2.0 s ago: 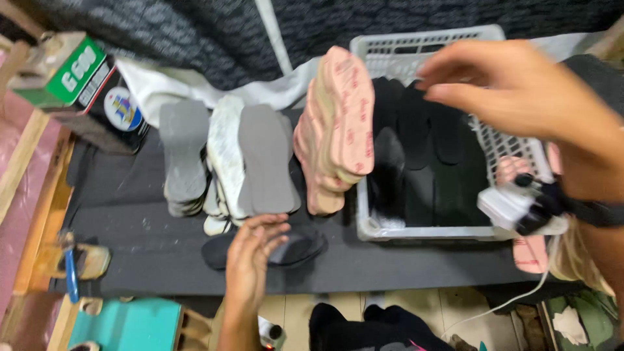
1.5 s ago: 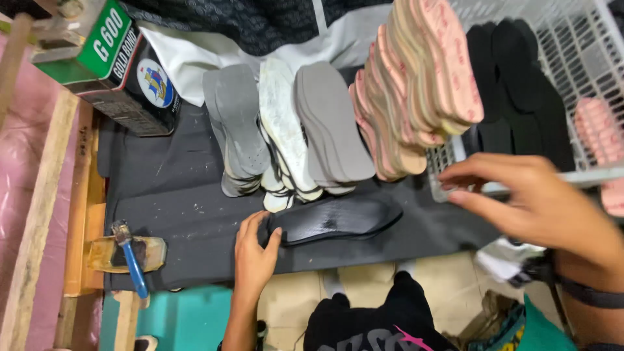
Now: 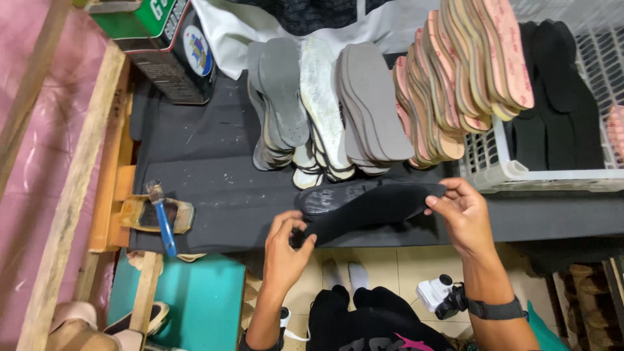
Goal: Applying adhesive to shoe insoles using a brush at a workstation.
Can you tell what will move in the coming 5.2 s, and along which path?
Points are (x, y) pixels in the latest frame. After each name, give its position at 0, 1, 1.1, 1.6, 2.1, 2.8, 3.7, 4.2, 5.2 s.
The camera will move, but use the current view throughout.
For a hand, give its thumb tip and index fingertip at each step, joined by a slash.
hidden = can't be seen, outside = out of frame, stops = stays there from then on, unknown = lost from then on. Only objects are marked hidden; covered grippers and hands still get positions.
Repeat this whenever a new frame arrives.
black insole: (369, 211) (202, 291) (198, 291) (190, 279) (191, 273) (188, 271) (215, 269) (227, 268) (291, 267)
blue-handled glue brush: (162, 219) (162, 219) (168, 224) (159, 221) (157, 229) (158, 223) (160, 254) (176, 294) (282, 297)
left hand: (312, 237)/(303, 228) (135, 315)/(154, 290) (127, 311)/(149, 287) (114, 294)/(140, 272) (118, 285)/(141, 265) (103, 283)/(132, 261) (130, 283)/(169, 260) (149, 283)/(192, 258) (208, 281)/(280, 250)
right hand: (429, 200)/(436, 187) (180, 254)/(139, 249) (178, 249)/(140, 244) (144, 236)/(131, 232) (144, 242)/(133, 236) (141, 234)/(134, 228) (144, 269)/(132, 265) (168, 310)/(149, 310) (289, 324)/(270, 317)

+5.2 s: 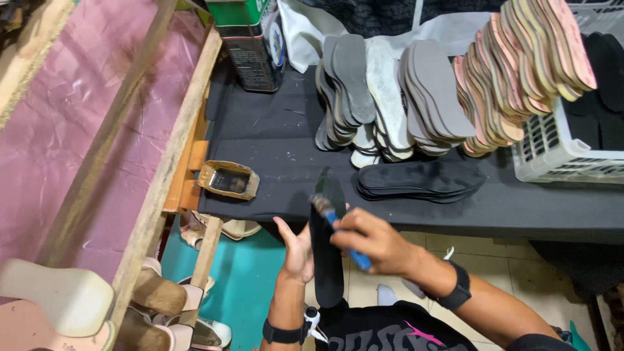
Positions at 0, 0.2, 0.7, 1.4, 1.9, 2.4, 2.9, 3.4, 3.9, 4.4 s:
black insole: (328, 239) (336, 237) (364, 237) (370, 227) (371, 222) (373, 215) (370, 217) (370, 215) (363, 211) (352, 205)
blue-handled glue brush: (340, 231) (366, 269) (397, 274) (409, 280) (412, 273) (421, 269) (437, 265) (411, 307) (434, 283) (417, 320)
left hand: (272, 219)/(331, 205) (277, 220)/(343, 202) (305, 220)/(366, 200) (338, 200)/(379, 194) (352, 193)/(388, 195) (352, 187)/(386, 182) (349, 188)/(385, 183) (352, 185)/(387, 180) (341, 186)/(375, 178) (327, 187)/(364, 175)
right hand: (349, 249)/(337, 234) (369, 282)/(364, 275) (403, 291)/(395, 284) (417, 306)/(406, 292) (418, 286)/(411, 279) (421, 284)/(417, 278) (433, 282)/(434, 275) (426, 329)/(412, 318) (436, 300)/(432, 293) (422, 336)/(419, 331)

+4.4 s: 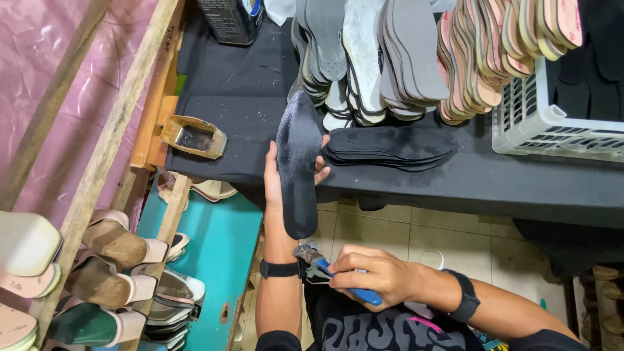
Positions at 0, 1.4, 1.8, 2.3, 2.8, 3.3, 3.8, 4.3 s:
black insole: (298, 164) (274, 173) (251, 163) (258, 165) (251, 168) (261, 171) (257, 171) (251, 163)
blue-handled glue brush: (337, 274) (306, 218) (259, 197) (279, 157) (253, 219) (262, 158) (259, 179) (245, 213)
left hand: (272, 143)/(314, 133) (248, 150)/(294, 145) (233, 141)/(269, 138) (237, 139)/(278, 140) (230, 141)/(270, 143) (244, 145)/(276, 154) (242, 145)/(278, 147) (232, 135)/(270, 136)
right hand: (341, 289)/(335, 283) (303, 229)/(300, 222) (265, 214)/(253, 198) (280, 168)/(270, 156) (251, 231)/(248, 226) (261, 161)/(260, 154) (260, 185)/(257, 178) (247, 219)/(243, 213)

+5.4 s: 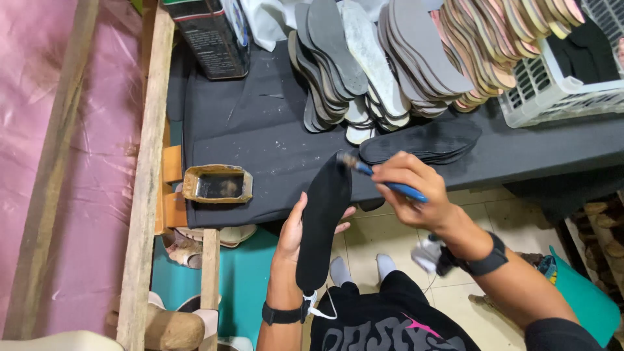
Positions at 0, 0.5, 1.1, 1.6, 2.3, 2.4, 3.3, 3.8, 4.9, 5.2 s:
black insole: (322, 220) (321, 219) (322, 217) (324, 220) (328, 214) (330, 216) (330, 215) (339, 214) (340, 214) (304, 207)
blue-handled glue brush: (382, 178) (374, 189) (377, 201) (387, 204) (372, 180) (387, 159) (360, 223) (371, 234) (380, 232) (358, 251)
left hand: (303, 193)/(337, 187) (304, 193)/(332, 190) (306, 190)/(331, 190) (308, 193)/(330, 189) (311, 187)/(341, 184) (314, 188)/(344, 185) (314, 188)/(345, 189) (320, 187)/(353, 187) (313, 195)/(343, 184) (275, 189)/(305, 174)
right hand: (376, 186)/(377, 180) (367, 200)/(367, 193) (373, 209)/(373, 202) (384, 207)/(384, 202) (375, 180)/(372, 179) (387, 159)/(386, 154) (358, 237)/(356, 230) (374, 244)/(371, 236) (396, 251)/(383, 240) (366, 259)/(359, 256)

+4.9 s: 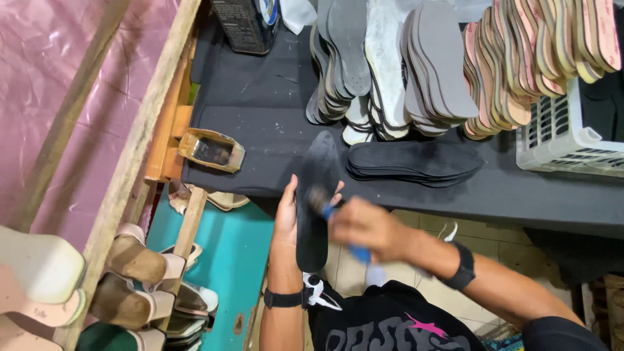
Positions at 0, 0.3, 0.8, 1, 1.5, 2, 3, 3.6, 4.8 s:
black insole: (315, 202) (278, 185) (202, 215) (187, 224) (178, 221) (285, 205) outside outside (618, 111)
blue-handled glue brush: (339, 225) (313, 237) (240, 141) (219, 147) (216, 154) stops
left hand: (293, 176)/(326, 174) (256, 161)/(290, 155) (179, 195)/(205, 180) (162, 204)/(189, 189) (151, 200)/(180, 186) (269, 173)/(302, 171) (608, 216)/(623, 224) (602, 129)/(608, 127) outside
right hand: (348, 248)/(336, 232) (313, 246)/(309, 241) (231, 151)/(220, 142) (224, 171)/(195, 153) (232, 189)/(197, 167) (349, 199)/(343, 187) outside outside (618, 69)/(614, 68)

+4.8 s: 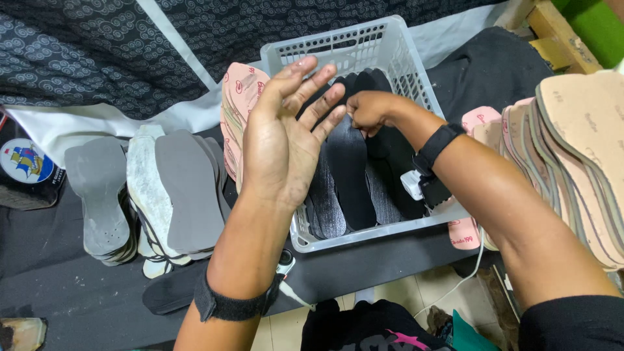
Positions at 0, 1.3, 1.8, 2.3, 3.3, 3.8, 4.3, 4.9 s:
black insole: (348, 174) (343, 187) (343, 187) (343, 187) hidden hidden hidden hidden
black insole: (180, 288) (180, 288) (180, 288) (191, 288) (130, 338) outside outside outside
left hand: (288, 75)/(312, 60) (103, 260)/(120, 250) (146, 300)/(140, 286) (149, 314)/(136, 287) outside/(67, 349) outside outside outside
right hand: (352, 123)/(350, 122) (334, 296)/(315, 270) (240, 286)/(242, 272) (235, 285)/(247, 268) (166, 307)/(163, 296) outside outside outside

